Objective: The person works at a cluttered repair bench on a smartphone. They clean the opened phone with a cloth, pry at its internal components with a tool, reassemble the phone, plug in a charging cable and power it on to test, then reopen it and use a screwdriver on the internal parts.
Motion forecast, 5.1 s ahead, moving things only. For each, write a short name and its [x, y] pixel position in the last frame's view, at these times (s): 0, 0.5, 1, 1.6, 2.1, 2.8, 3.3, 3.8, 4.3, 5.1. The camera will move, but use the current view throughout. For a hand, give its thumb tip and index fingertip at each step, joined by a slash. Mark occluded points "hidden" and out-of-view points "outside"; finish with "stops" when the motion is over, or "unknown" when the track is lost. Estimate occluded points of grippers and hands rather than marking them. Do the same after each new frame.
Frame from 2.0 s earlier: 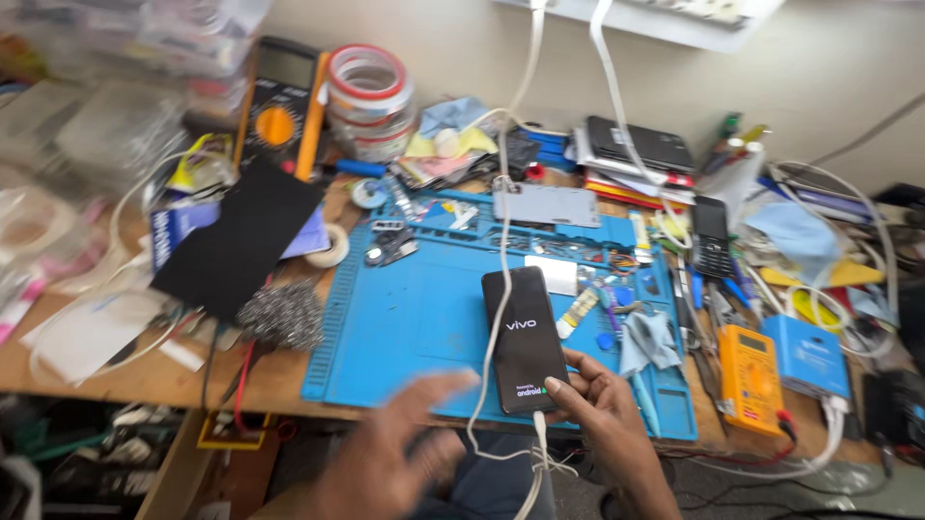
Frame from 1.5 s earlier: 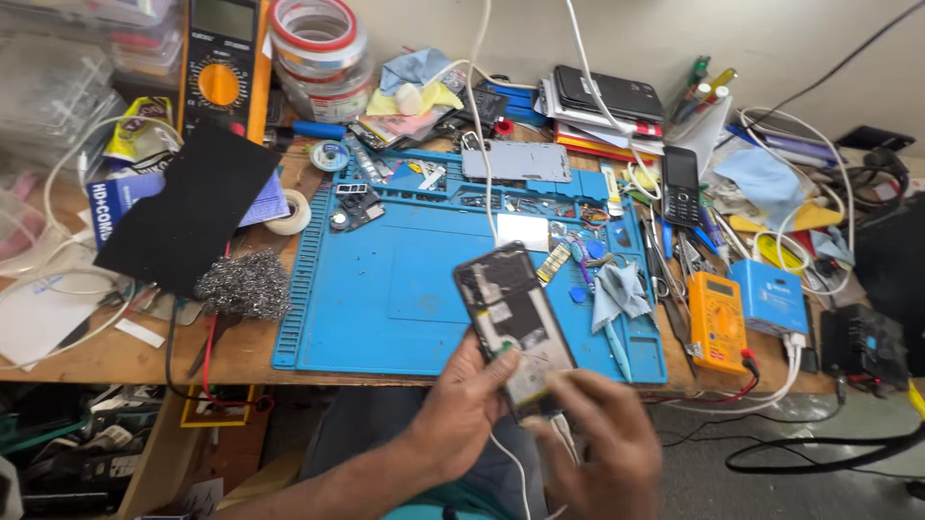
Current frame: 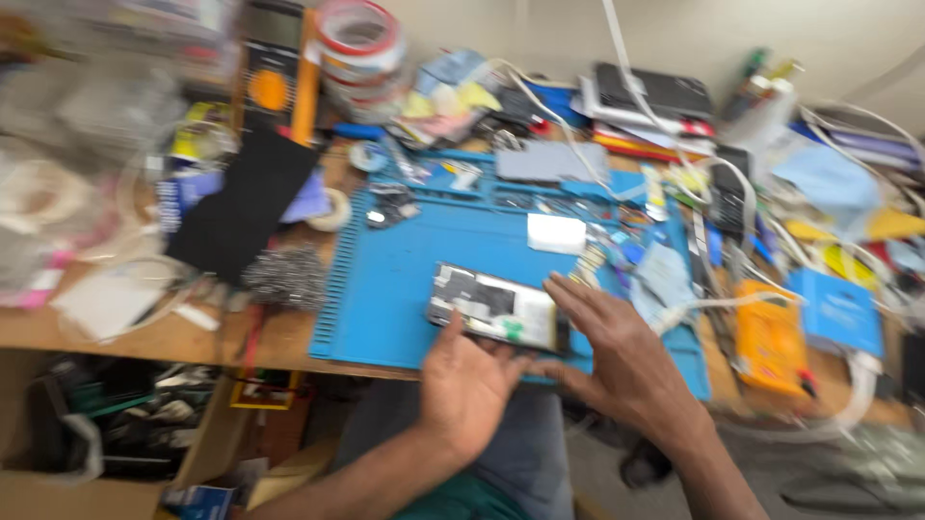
smartphone with open back: [496, 308] [511, 300] [554, 270] [583, 275] [473, 324] [469, 329] [478, 324] [476, 325] [465, 319] [465, 319]
black foam sheet: [243, 205] [243, 205] [248, 183] [477, 328] stops
precision screwdriver: hidden hidden hidden hidden hidden hidden [711, 249] [710, 292] [519, 262] [428, 216]
white multi-head charging cable: [676, 311] [676, 311] [676, 311] [676, 311] [676, 311] [658, 328] stops
left hand: [450, 315]/[493, 293] [434, 306]/[453, 268] [251, 218]/[201, 145] [468, 303]/[491, 251] [429, 359]/[440, 295] [422, 355]/[438, 294] [414, 360]/[410, 292] [457, 359]/[484, 320] [323, 310]/[325, 269] [302, 323]/[305, 281]
right hand: [558, 365]/[564, 283] [539, 339]/[542, 256] [575, 328]/[597, 238] [609, 336]/[628, 241] [518, 370]/[514, 287] [741, 287]/[744, 279] [704, 268]/[716, 225] [693, 299]/[754, 261] [504, 276]/[556, 221] [423, 228]/[442, 179]

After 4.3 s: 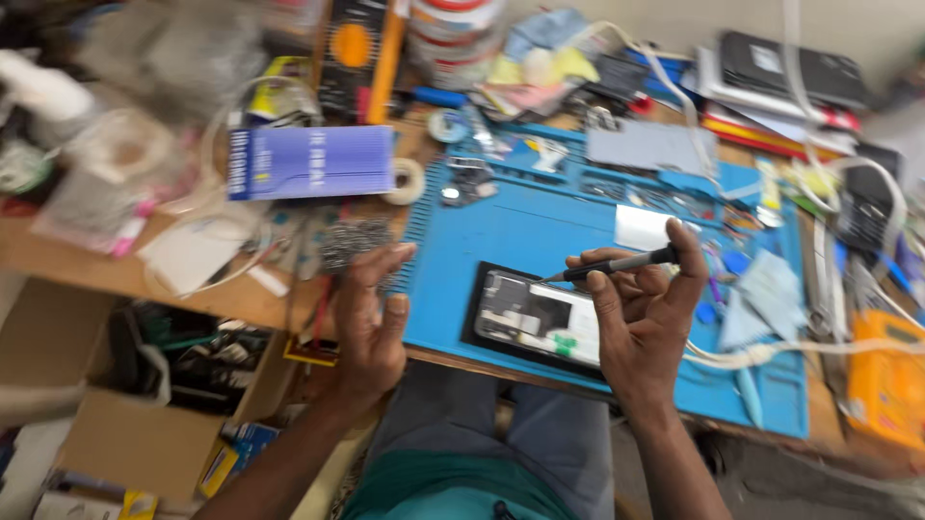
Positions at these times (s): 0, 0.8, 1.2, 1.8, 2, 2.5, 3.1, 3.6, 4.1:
precision screwdriver: [614, 264] [512, 200] [614, 228] [720, 368] [716, 366] [713, 364] [713, 369] stops
left hand: [401, 295]/[404, 251] [378, 306]/[382, 261] [446, 326]/[444, 282] [567, 376]/[621, 345] stops
right hand: [594, 277]/[668, 223] [505, 213]/[533, 160] [606, 237]/[678, 186] [718, 364]/[808, 360] [714, 363]/[800, 358] [710, 363]/[794, 357] [706, 367]/[796, 364] [703, 372]/[795, 370] [701, 373]/[794, 373]

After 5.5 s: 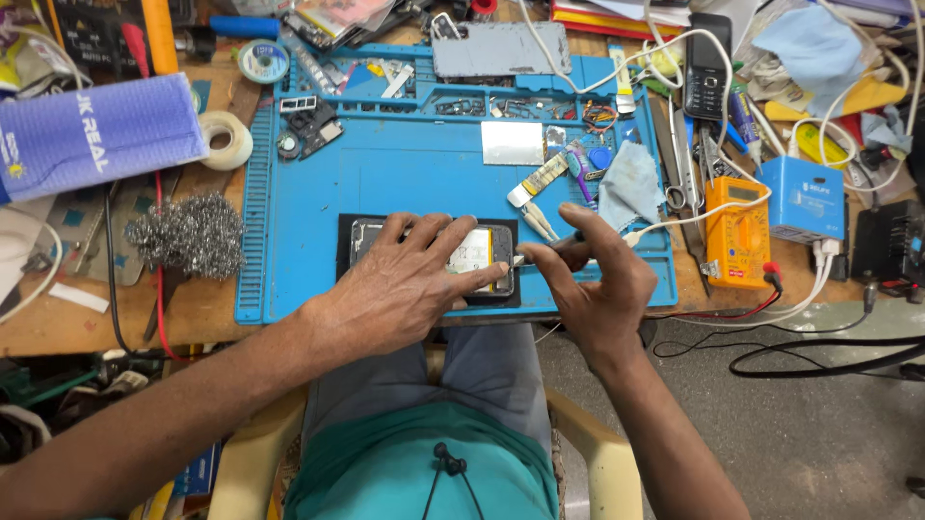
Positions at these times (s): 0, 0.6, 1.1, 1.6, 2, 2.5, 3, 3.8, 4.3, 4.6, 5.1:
precision screwdriver: [552, 248] [537, 237] [576, 208] [385, 142] [382, 140] [597, 227] [588, 229] [586, 229] [576, 236] [546, 227] [542, 227]
left hand: [458, 306]/[506, 264] [458, 307]/[505, 265] [329, 231]/[325, 171] [254, 230]/[244, 186] [259, 231]/[248, 186] [453, 304]/[462, 251] [460, 301]/[476, 258] stops
right hand: [538, 242]/[576, 199] [520, 256]/[538, 202] [550, 207]/[635, 161] [375, 139]/[398, 100] [373, 138]/[393, 100] [597, 210]/[658, 186] [577, 216]/[641, 191] [576, 217]/[640, 191] [555, 232]/[616, 202] [533, 236]/[563, 188] [527, 236]/[549, 187]

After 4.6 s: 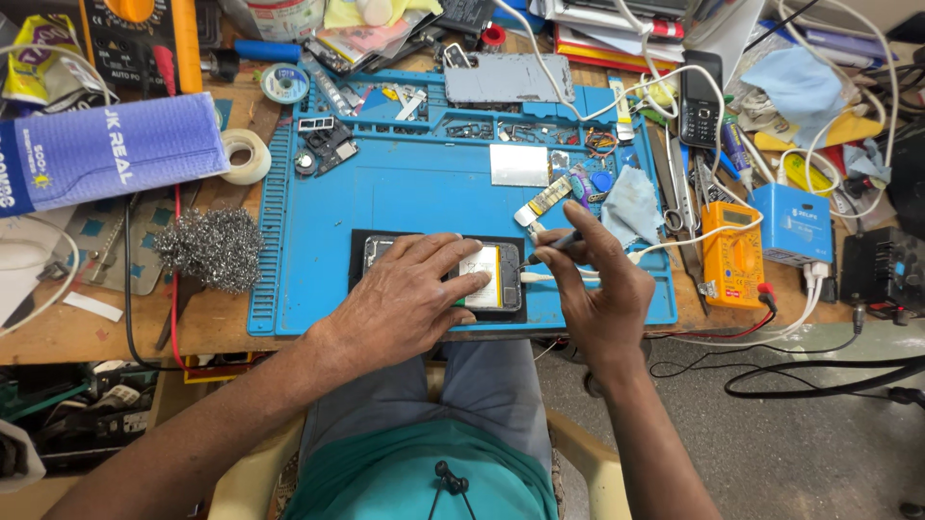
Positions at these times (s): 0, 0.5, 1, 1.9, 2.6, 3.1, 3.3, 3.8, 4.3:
precision screwdriver: [554, 247] [550, 247] [549, 243] [563, 238] [405, 162] [391, 173] [426, 175] [445, 192] [443, 194]
left hand: [467, 320]/[486, 277] [465, 320]/[484, 278] [465, 321]/[484, 278] [467, 324]/[485, 277] [296, 259]/[248, 193] [331, 246]/[323, 212] [339, 238]/[336, 215] [364, 272]/[358, 232] [367, 272]/[363, 232]
right hand: [541, 255]/[571, 211] [536, 255]/[558, 209] [528, 247]/[553, 197] [543, 252]/[570, 194] [402, 165]/[420, 99] [382, 172]/[399, 108] [420, 174]/[456, 111] [434, 185]/[469, 138] [435, 185]/[468, 141]

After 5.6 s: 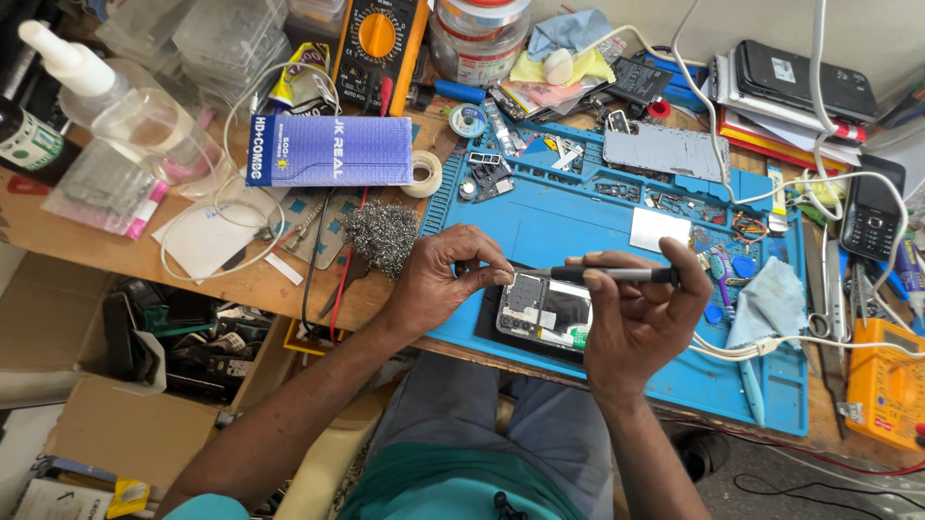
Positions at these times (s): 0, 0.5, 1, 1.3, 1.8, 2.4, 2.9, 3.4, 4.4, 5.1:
precision screwdriver: [600, 274] [593, 277] [596, 261] [582, 262] [561, 260] [547, 252] [540, 250] [531, 243] [537, 244] [527, 241]
left hand: [510, 280]/[506, 273] [510, 282]/[503, 275] [501, 315]/[508, 248] [494, 349]/[511, 252] [494, 347]/[513, 251] [496, 345]/[513, 253] [494, 343]/[513, 254] [497, 341]/[509, 250] [498, 342]/[510, 249] [497, 340]/[506, 258]
right hand: [591, 274]/[661, 249] [580, 281]/[649, 249] [577, 265]/[647, 224] [566, 266]/[625, 221] [549, 265]/[588, 214] [532, 262]/[552, 206] [524, 263]/[545, 206] [523, 256]/[521, 199] [521, 250]/[539, 194] [510, 255]/[521, 199]

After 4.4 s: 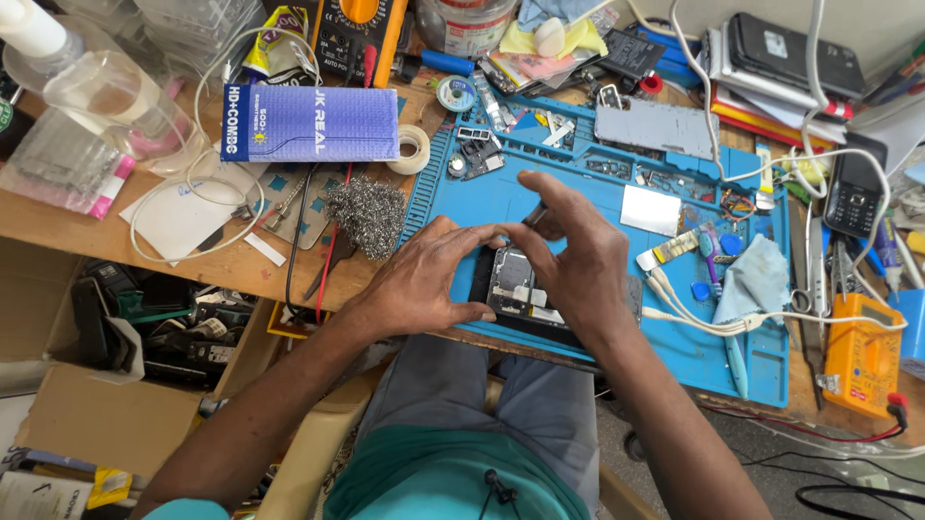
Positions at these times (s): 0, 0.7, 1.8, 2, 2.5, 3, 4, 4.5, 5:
precision screwdriver: [529, 221] [519, 218] [519, 214] [518, 209] [517, 214] [522, 214] [672, 296] [638, 309] [642, 323]
left hand: [489, 322]/[501, 227] [488, 319]/[497, 236] [486, 320]/[508, 276] [486, 320]/[521, 301] [481, 325]/[534, 303] [480, 313]/[539, 304] [487, 324]/[528, 293] [497, 329]/[518, 243] [496, 328]/[531, 277]
right hand: [512, 227]/[531, 169] [501, 233]/[513, 174] [506, 233]/[513, 165] [509, 231]/[506, 164] [512, 234]/[504, 168] [505, 239]/[510, 171] [650, 293]/[758, 266] [632, 308]/[711, 257] [633, 322]/[711, 281]

